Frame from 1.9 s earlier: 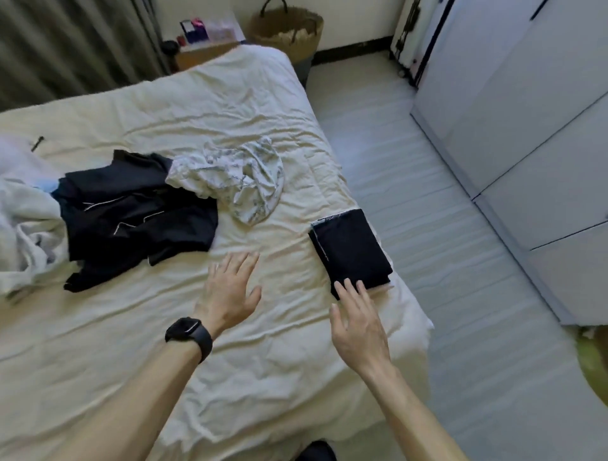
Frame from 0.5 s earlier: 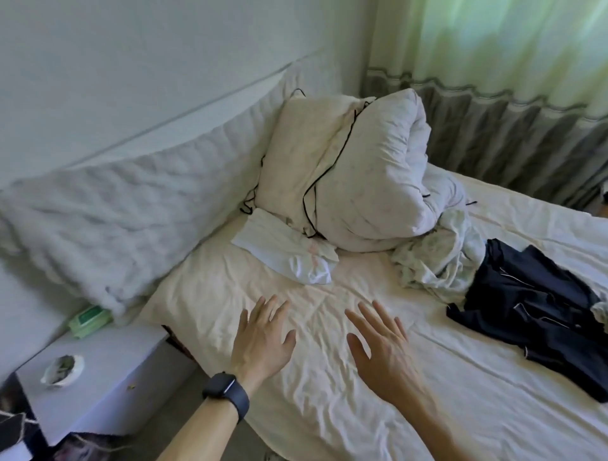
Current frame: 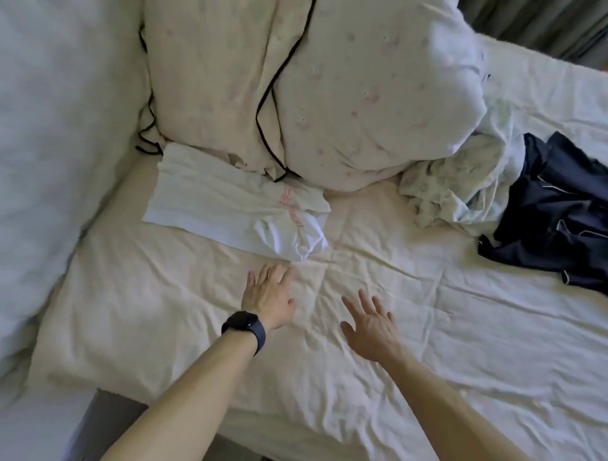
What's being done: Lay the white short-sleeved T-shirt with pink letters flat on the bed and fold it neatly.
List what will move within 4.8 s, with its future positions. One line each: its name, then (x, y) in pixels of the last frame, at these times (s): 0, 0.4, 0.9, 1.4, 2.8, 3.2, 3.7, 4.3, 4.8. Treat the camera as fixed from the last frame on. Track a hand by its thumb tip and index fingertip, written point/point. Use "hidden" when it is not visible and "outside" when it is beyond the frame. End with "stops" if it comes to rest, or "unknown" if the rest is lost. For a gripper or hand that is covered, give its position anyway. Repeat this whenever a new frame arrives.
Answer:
white T-shirt with pink letters: (237, 205) (234, 203) (306, 298) outside hidden hidden outside outside (402, 373)
left hand: (292, 295)/(290, 265) (297, 266)/(305, 257) (373, 381)/(391, 365) outside unknown
right hand: (340, 321)/(344, 294) (328, 327)/(330, 300) (389, 350)/(380, 340) unknown

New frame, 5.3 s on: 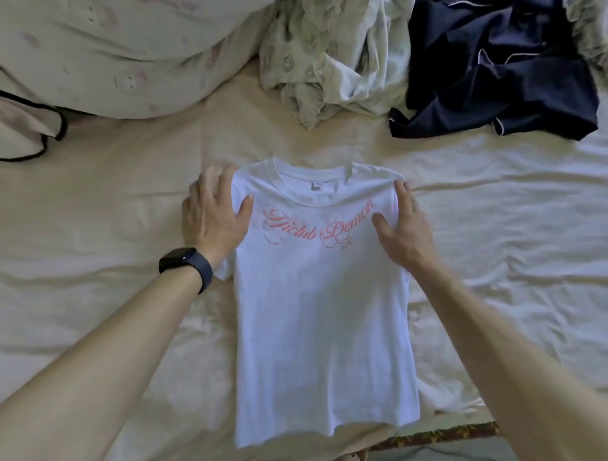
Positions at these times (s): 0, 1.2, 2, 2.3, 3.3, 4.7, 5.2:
white T-shirt with pink letters: (323, 299) (330, 311) (335, 326) (332, 313) (359, 320) (348, 317) (342, 322)
left hand: (249, 207)/(232, 181) (279, 455)/(256, 452) (302, 426)/(285, 382) (303, 414)/(303, 362) (403, 251)/(397, 229) (352, 255)/(363, 258) (393, 227)/(394, 227)
right hand: (377, 222)/(400, 190) (416, 441)/(416, 454) (383, 394)/(399, 354) (359, 388)/(362, 348) (466, 280)/(464, 286) (382, 316)/(383, 302) (415, 291)/(414, 291)

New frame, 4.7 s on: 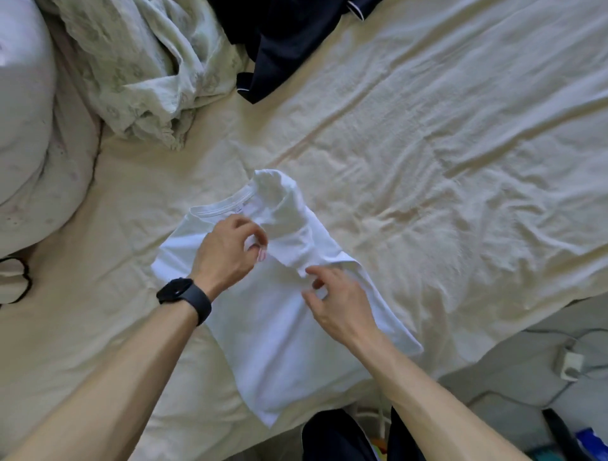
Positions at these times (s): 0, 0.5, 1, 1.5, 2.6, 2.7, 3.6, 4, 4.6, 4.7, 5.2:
white T-shirt with pink letters: (280, 299) (281, 304) (280, 295) (279, 298) (285, 300) (286, 299) (280, 294) (266, 312) (250, 313) (249, 312) (271, 316)
left hand: (252, 249)/(265, 245) (281, 200)/(278, 201) (287, 188)/(289, 176) (281, 229)/(277, 207) (288, 201)/(278, 192) (292, 204)/(281, 192) (309, 280)/(265, 259) (168, 305)/(183, 317) (163, 305)/(169, 311) (177, 303)/(171, 308) (236, 334)/(235, 317)
right hand: (305, 287)/(307, 271) (336, 246)/(336, 246) (305, 267)/(307, 268) (319, 260)/(321, 265) (329, 254)/(331, 264) (325, 259)/(328, 272) (298, 248)/(282, 214) (171, 297)/(152, 260) (134, 287)/(132, 287) (137, 286)/(135, 289) (241, 259)/(232, 254)

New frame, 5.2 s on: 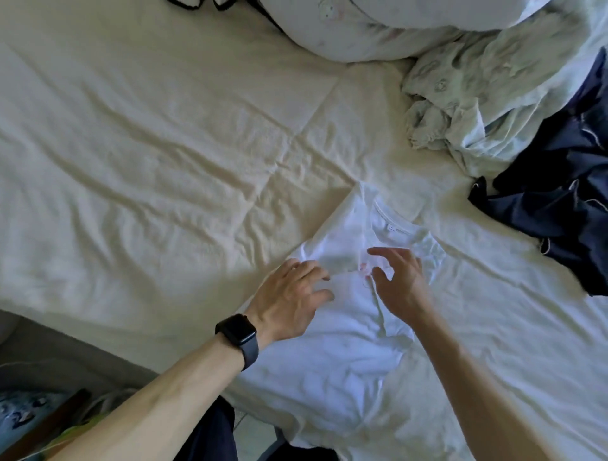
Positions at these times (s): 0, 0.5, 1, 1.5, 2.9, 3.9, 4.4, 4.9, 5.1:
white T-shirt with pink letters: (337, 318) (329, 309) (330, 307) (334, 302) (323, 380) (347, 371) (345, 323) (353, 326) (349, 317)
left hand: (306, 299)/(326, 292) (296, 248)/(295, 238) (304, 244)/(296, 247) (337, 255)/(351, 216) (180, 418)/(168, 413) (296, 285)/(279, 293) (306, 228)/(292, 238) (328, 284)/(327, 248) (325, 332)/(339, 300)
right hand: (376, 266)/(370, 253) (343, 193)/(346, 198) (337, 182)/(336, 188) (356, 288)/(376, 271) outside (453, 389)/(442, 395) (444, 324)/(438, 323) (414, 333)/(426, 329) (342, 330)/(359, 306)

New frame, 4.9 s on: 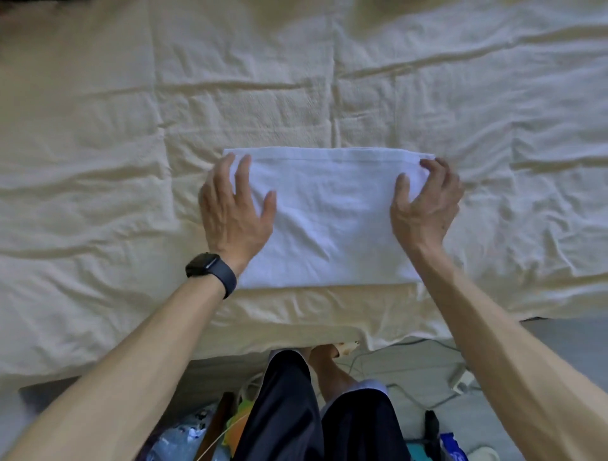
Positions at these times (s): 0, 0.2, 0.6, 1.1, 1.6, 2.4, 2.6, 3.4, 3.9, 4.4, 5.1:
white T-shirt with pink letters: (331, 217) (329, 213) (332, 215) (329, 208) (335, 209) (288, 222) (267, 227) (268, 214) (280, 218) (314, 212) (358, 207)
left hand: (276, 196)/(251, 166) (315, 240)/(310, 204) (305, 221)/(304, 184) (391, 271)/(391, 226) (432, 259)/(432, 254) (325, 270)/(322, 266) (256, 279)/(258, 276) (248, 257)/(226, 237) (266, 189)/(260, 147) (332, 149)/(313, 143) (344, 176)/(352, 142)
right hand: (398, 181)/(414, 168) (331, 228)/(334, 196) (353, 226)/(362, 191) (438, 183)/(446, 183) (415, 183)/(416, 190) (356, 168)/(354, 156) (288, 177)/(282, 179) (310, 187)/(313, 182) (308, 269)/(327, 239) (371, 248)/(367, 261) (360, 239)/(388, 206)

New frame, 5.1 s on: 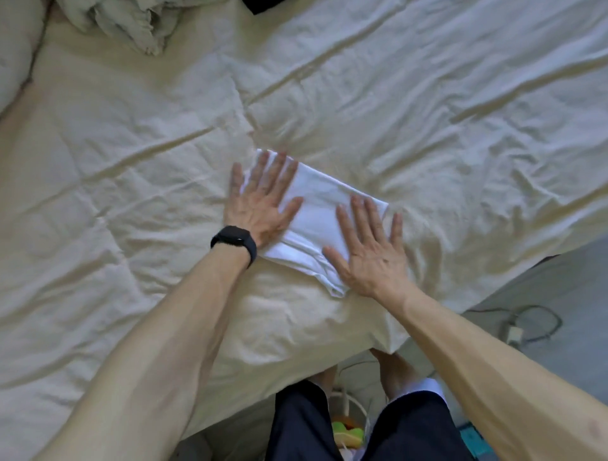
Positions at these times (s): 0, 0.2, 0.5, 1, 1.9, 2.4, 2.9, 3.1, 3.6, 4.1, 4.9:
white T-shirt with pink letters: (315, 219) (311, 221) (302, 217) (344, 252) (337, 256) (344, 261) (360, 269) (364, 274) (352, 266) (339, 259) (338, 247)
left hand: (290, 195)/(285, 160) (260, 196)/(235, 165) (346, 265)/(317, 287) (367, 324)/(361, 327) (294, 274)/(302, 287) (349, 317)/(308, 264) (350, 337)/(381, 299) (358, 324)/(376, 296) (322, 297)/(332, 298) (294, 280)/(313, 302) (340, 258)/(324, 231)
right hand: (329, 250)/(345, 206) (361, 250)/(383, 208) (373, 212)/(380, 206) (429, 263)/(438, 267) (350, 202)/(361, 209) (408, 266)/(385, 279) (440, 287)/(417, 294) (430, 280)/(412, 280) (377, 229)/(396, 240) (352, 205)/(367, 215) (348, 248)/(336, 217)

